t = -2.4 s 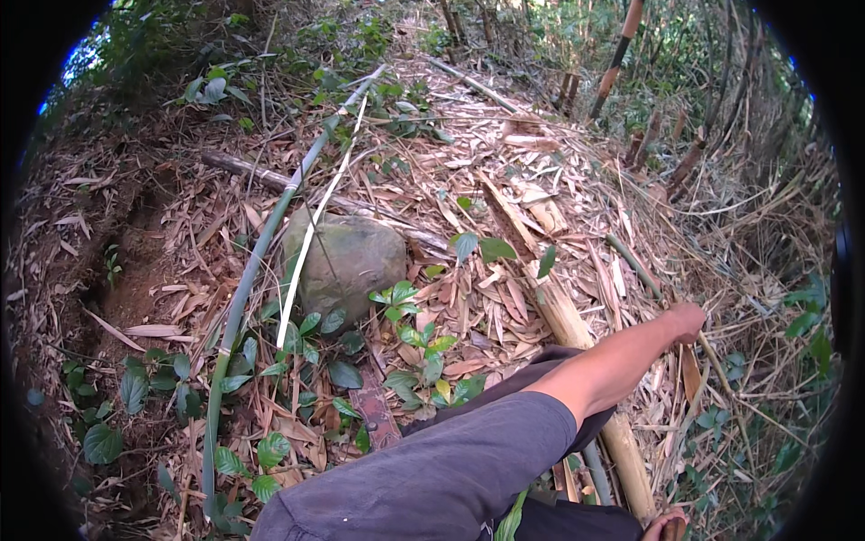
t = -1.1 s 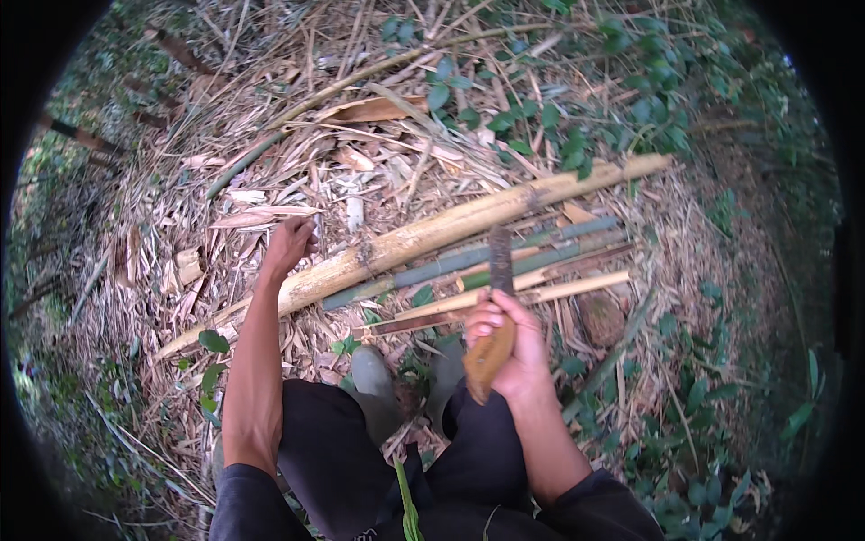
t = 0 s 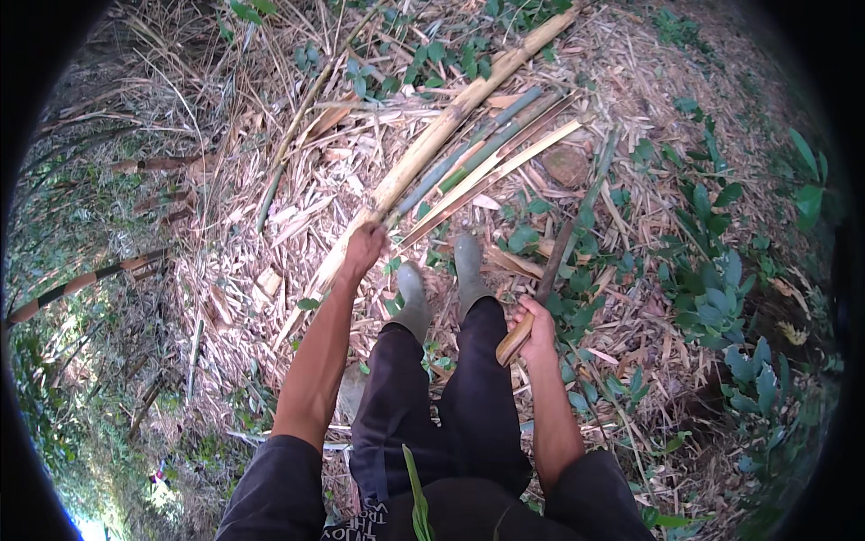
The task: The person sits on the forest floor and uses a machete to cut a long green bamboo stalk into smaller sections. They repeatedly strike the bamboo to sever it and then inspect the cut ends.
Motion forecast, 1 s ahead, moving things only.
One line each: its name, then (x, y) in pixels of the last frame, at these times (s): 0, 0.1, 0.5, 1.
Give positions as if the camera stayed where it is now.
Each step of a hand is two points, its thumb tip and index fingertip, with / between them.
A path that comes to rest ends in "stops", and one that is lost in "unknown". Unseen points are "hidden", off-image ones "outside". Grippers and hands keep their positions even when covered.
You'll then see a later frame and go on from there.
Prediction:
machete with wooden handle: (543, 287) (526, 283) (484, 233) (457, 180)
left hand: (381, 227)/(384, 233) (388, 219)/(392, 224) (378, 266)/(383, 268) (362, 237)/(365, 241)
right hand: (524, 297)/(525, 299) (509, 294)/(510, 295) (474, 240)/(472, 239) (459, 176)/(448, 178)

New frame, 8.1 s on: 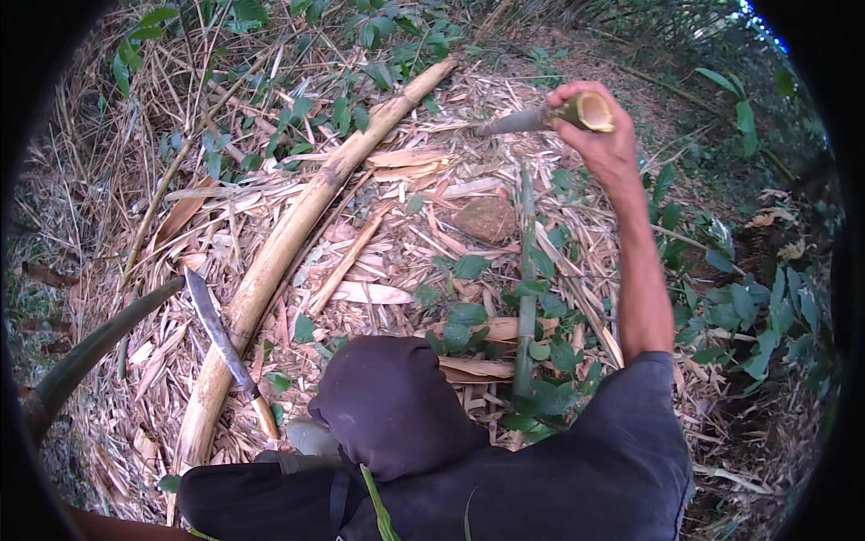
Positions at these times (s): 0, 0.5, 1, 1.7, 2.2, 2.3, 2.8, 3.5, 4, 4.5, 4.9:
machete with wooden handle: (227, 349) (227, 349) (227, 349) (249, 334) (249, 341) (252, 339) (242, 322) (67, 172) (92, 236) (112, 206) (116, 189)
shorter green bamboo section: (541, 118) (698, 168) (557, 262) hidden hidden hidden hidden hidden hidden hidden hidden
right hand: (553, 126)/(554, 98) (747, 228)/(762, 186) (583, 362)/(582, 359) (276, 363)/(280, 347) (268, 359)/(273, 353) (270, 357)/(276, 356) (290, 315)/(289, 312) (153, 278)/(141, 258) (174, 313)/(168, 293) (159, 291)/(160, 271) (156, 282)/(157, 262)

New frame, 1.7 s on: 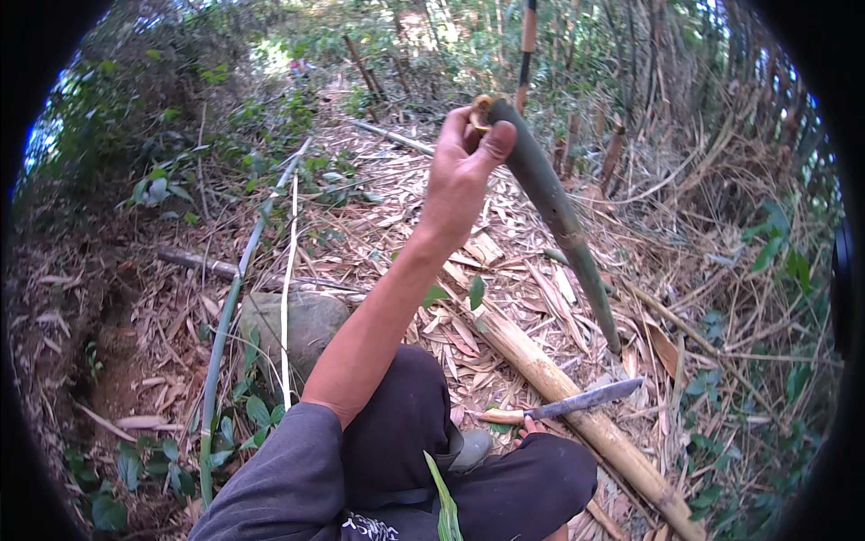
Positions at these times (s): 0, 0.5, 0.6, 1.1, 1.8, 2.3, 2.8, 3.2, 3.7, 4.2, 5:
machete with wooden handle: (561, 407) (561, 411) (564, 417) (600, 433) (779, 364) (743, 387) (753, 416) (758, 419) (772, 382) (781, 396) (760, 446)
long green bamboo stalk: (561, 216) (601, 231) (597, 233) (607, 270) (641, 242) (601, 229) (604, 240) (627, 252) (665, 260) (650, 233) (451, 277)
left hand: (506, 121)/(500, 114) (596, 140)/(579, 114) (596, 142)/(582, 114) (644, 177)/(626, 140) (662, 151)/(642, 106) (519, 114)/(538, 96) (587, 137)/(558, 115) (624, 169)/(601, 133) (695, 240)/(676, 186) (669, 185)/(655, 167) (295, 173)/(308, 190)
right hand: (526, 423)/(536, 427) (538, 421)/(537, 425) (541, 427)/(537, 429) (589, 470)/(588, 467) (700, 428)/(711, 416) (677, 441)/(685, 433) (698, 442)/(701, 434) (704, 441)/(707, 433) (693, 436)/(701, 430) (703, 440)/(709, 432) (724, 447)/(726, 438)

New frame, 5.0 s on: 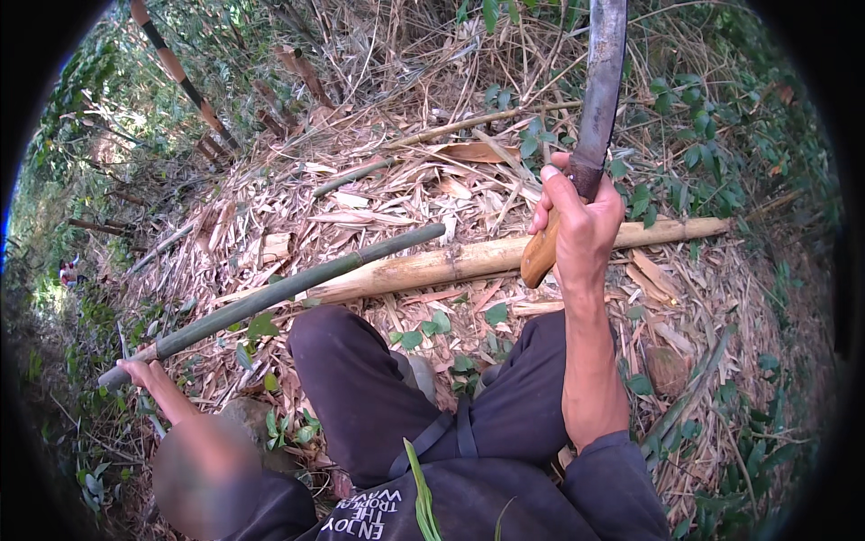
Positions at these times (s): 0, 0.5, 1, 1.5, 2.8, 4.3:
machete with wooden handle: (595, 128) (557, 115) (624, 108) (649, 221) (503, 229) (497, 245)
long green bamboo stalk: (270, 293) (179, 282) (296, 150) (323, 293) (330, 259) (338, 288)
left hand: (120, 362)/(138, 360) (50, 335)/(60, 313) (407, 116)/(390, 93) (429, 265)/(411, 249) (479, 259)/(462, 253) (458, 276)/(447, 263)
right hand: (550, 169)/(549, 160) (520, 173)/(524, 166) (574, 161)/(579, 153) (622, 285)/(628, 279) (514, 289)/(521, 282) (514, 304)/(519, 304)

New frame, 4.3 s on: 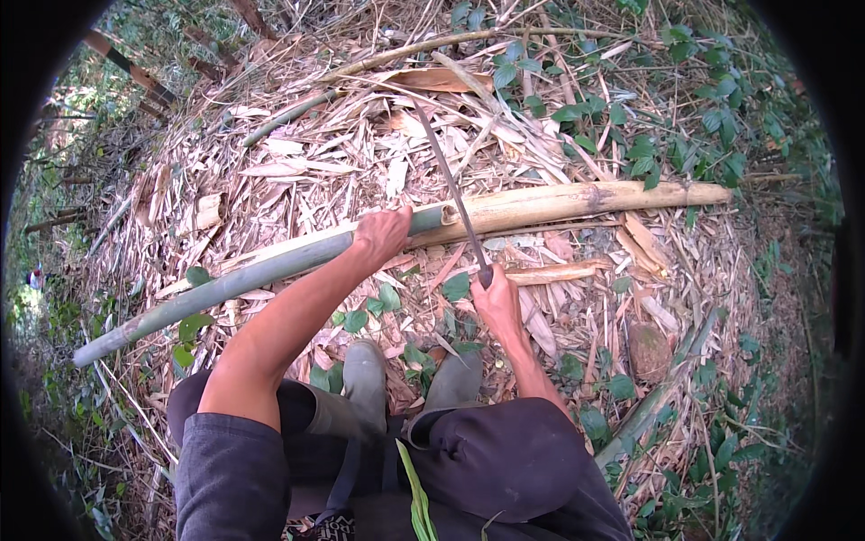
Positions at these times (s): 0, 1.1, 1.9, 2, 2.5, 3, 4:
machete with wooden handle: (458, 203) (451, 217) (467, 217) (465, 212) (482, 250) (468, 221) (452, 198)
long green bamboo stalk: (264, 272) (300, 298) (248, 265) (244, 256) (247, 254) (264, 265) (275, 265)
left hand: (409, 240)/(395, 224) (367, 298)/(361, 266) (358, 237)/(353, 237) (363, 234)/(358, 232) (368, 239)/(363, 236) (360, 232)/(360, 233) (354, 233)/(358, 226)
right hand: (478, 280)/(485, 279) (475, 297)/(486, 297) (488, 292)/(497, 289) (486, 282)/(495, 277) (499, 285)/(508, 279) (494, 283)/(505, 279) (484, 269)/(493, 267)

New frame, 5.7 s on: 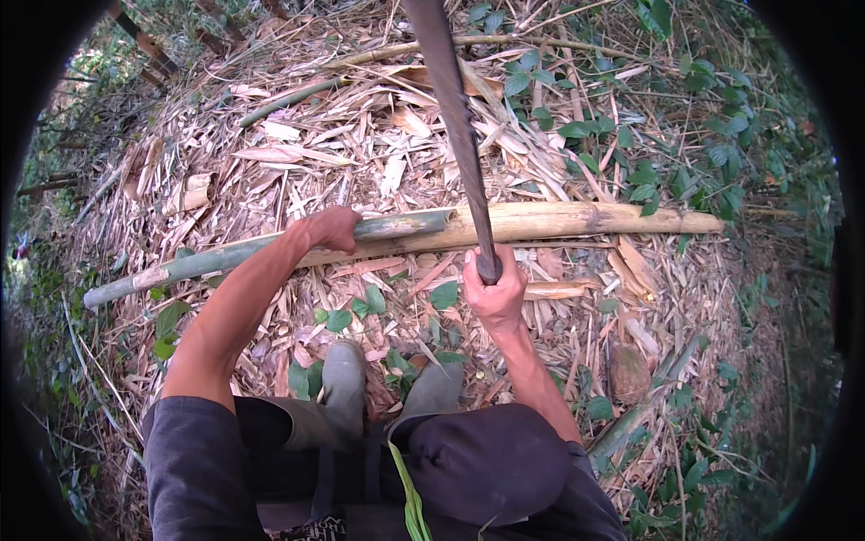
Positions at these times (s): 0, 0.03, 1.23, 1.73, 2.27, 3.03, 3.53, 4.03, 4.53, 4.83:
machete with wooden handle: (464, 149) (467, 148) (454, 142) (451, 237) (453, 237) (447, 226) (460, 237) (457, 144) (453, 220) (454, 201)
long green bamboo stalk: (261, 249) (263, 247) (267, 261) (265, 265) (263, 244) (264, 255) (265, 254) (270, 255) (287, 261) (305, 256)
right hand: (468, 259)/(480, 255) (469, 258)/(481, 254) (466, 251)/(476, 249) (479, 299)/(491, 291) (482, 298)/(492, 296) (476, 295)/(489, 290) (473, 292)/(483, 292) (465, 248)/(474, 251) (471, 300)/(477, 301) (480, 276)/(489, 277)

